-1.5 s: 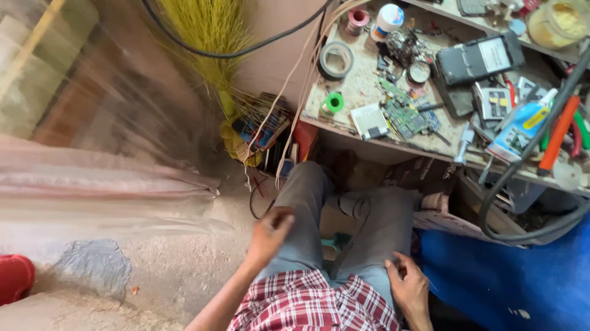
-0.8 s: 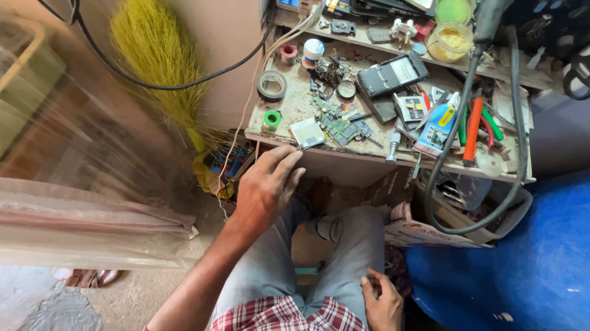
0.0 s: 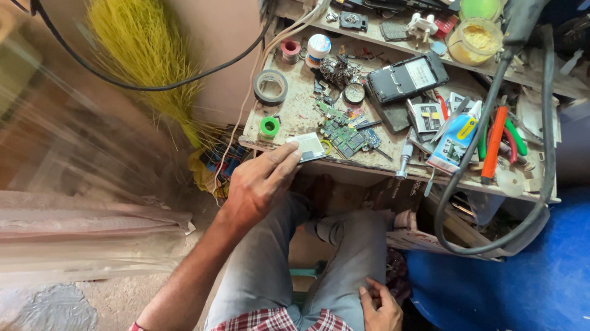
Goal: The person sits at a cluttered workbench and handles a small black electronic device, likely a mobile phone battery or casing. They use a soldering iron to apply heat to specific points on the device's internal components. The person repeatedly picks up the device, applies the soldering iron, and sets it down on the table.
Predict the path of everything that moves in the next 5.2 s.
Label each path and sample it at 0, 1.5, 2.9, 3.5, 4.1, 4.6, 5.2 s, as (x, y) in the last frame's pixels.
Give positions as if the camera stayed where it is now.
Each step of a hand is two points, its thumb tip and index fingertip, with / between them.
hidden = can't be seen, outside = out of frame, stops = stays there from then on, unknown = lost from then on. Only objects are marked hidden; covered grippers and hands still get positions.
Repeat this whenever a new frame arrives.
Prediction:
white and beige phone battery: (306, 147) (434, 281) (299, 267) (296, 270) (296, 275) stops
black phone with open back: (407, 78) (430, 80) (300, 262) (297, 268) (297, 274) stops
left hand: (294, 167)/(298, 154) (420, 102)/(425, 58) (290, 270)/(306, 220) (289, 267)/(305, 232) (287, 273)/(305, 241) (288, 270)/(305, 244) (287, 268)/(305, 247)
right hand: (361, 290)/(370, 280) (436, 293)/(429, 277) (314, 280)/(304, 269) (312, 281)/(308, 268) (307, 286)/(305, 274) stops

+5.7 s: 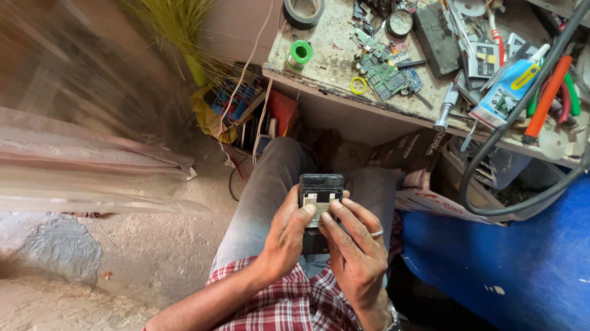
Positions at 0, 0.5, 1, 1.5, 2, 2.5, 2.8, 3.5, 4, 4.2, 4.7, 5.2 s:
white and beige phone battery: (319, 210) (320, 212) (322, 217) (322, 219) (324, 222) (318, 216) (317, 216) (316, 210) (319, 213) (319, 213) (318, 213) (315, 218)
black phone with open back: (320, 212) (321, 215) (323, 217) (323, 217) (325, 220) (319, 218) (318, 219) (316, 218) (320, 222) (320, 222) (317, 220) (315, 224)
left hand: (308, 206)/(326, 188) (309, 211)/(325, 191) (310, 217)/(328, 195) (309, 221)/(325, 197) (310, 223)/(326, 199) (306, 213)/(323, 195) (305, 213)/(323, 194) (304, 207)/(324, 191) (310, 209)/(324, 203) (310, 210)/(324, 204) (305, 208)/(319, 202) (305, 214)/(320, 206)
right hand: (323, 226)/(324, 214) (323, 228)/(324, 217) (323, 231)/(324, 221) (321, 234)/(324, 223) (323, 233)/(327, 225) (319, 234)/(325, 223) (319, 233)/(326, 222) (335, 222)/(326, 218) (339, 222)/(331, 223) (339, 223)/(332, 223) (336, 233)/(327, 220) (333, 237)/(326, 228)

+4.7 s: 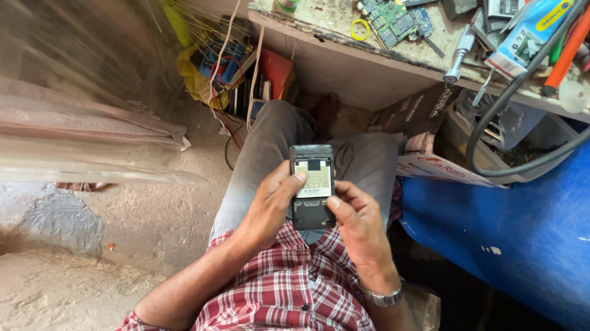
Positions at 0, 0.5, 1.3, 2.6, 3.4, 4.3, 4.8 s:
white and beige phone battery: (313, 179) (311, 184) (311, 190) (310, 191) (311, 192) (315, 200) (315, 204)
black phone with open back: (313, 187) (311, 191) (311, 193) (310, 197) (311, 198) (314, 201) (314, 203)
left hand: (300, 174)/(315, 168) (300, 179)/(315, 172) (299, 187)/(311, 178) (298, 185)/(312, 185) (299, 188)/(315, 184) (301, 197)/(311, 191) (302, 204)/(314, 191)
right hand: (332, 199)/(324, 186) (329, 203)/(322, 195) (326, 207)/(322, 198) (326, 204)/(322, 201) (329, 205)/(324, 203) (328, 211)/(326, 207) (331, 214)/(327, 210)

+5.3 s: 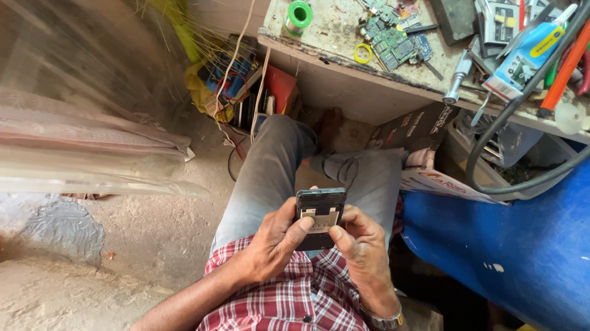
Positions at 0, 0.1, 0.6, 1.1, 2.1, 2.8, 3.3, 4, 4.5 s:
left hand: (306, 220)/(317, 197) (307, 220)/(317, 199) (305, 216)/(314, 212) (305, 215)/(313, 207) (305, 216)/(314, 213) (304, 215)/(315, 209) (304, 214)/(316, 208) (303, 211)/(312, 209) (299, 209)/(311, 209)

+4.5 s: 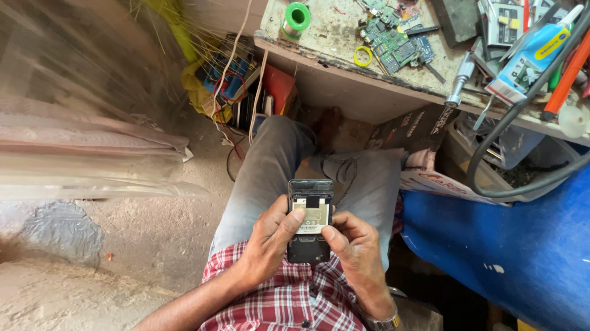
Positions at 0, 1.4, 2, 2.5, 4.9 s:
white and beige phone battery: (311, 216) (305, 210) (298, 210) (298, 215) hidden
black phone with open back: (310, 221) (304, 215) (297, 214) (296, 215) hidden
left hand: (299, 211)/(310, 210) (293, 205)/(304, 206) (288, 208)/(298, 205) (290, 217)/(290, 197) unknown
right hand: (326, 231)/(321, 225) (339, 225)/(332, 219) (346, 225)/(337, 221) (346, 226)/(337, 223) unknown

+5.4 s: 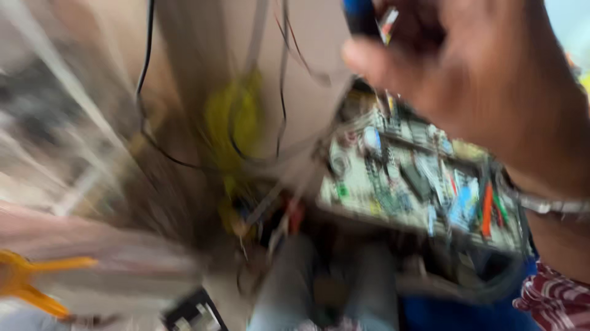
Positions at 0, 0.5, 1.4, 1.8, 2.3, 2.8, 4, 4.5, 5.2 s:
white and beige phone battery: (198, 321) (324, 243) (361, 231) stops
black phone with open back: (195, 315) (322, 244) (361, 232) stops
blue-handled soldering iron: (363, 23) (470, 273) (415, 263) stops
left hand: (193, 274)/(183, 254) (309, 249)/(309, 245) (358, 226)/(357, 224) stops
right hand: (374, 81)/(382, 64) (449, 256)/(457, 246) (407, 254)/(405, 249) stops

